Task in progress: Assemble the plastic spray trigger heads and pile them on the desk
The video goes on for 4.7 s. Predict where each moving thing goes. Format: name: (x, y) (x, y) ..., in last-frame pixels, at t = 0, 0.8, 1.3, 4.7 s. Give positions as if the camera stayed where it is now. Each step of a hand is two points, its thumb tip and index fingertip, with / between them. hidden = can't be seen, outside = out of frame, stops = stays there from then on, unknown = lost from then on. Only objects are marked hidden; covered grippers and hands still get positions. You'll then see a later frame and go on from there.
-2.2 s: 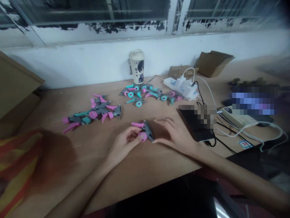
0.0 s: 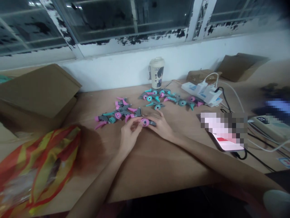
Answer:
pink and grey spray trigger head: (147, 122) (134, 111) (150, 126) hidden
left hand: (143, 124)/(143, 119) (99, 116)/(96, 113) (146, 128)/(145, 127) (141, 121)/(141, 120)
right hand: (146, 124)/(143, 120) (134, 112)/(133, 106) (150, 128)/(147, 124) (221, 146)/(225, 132)

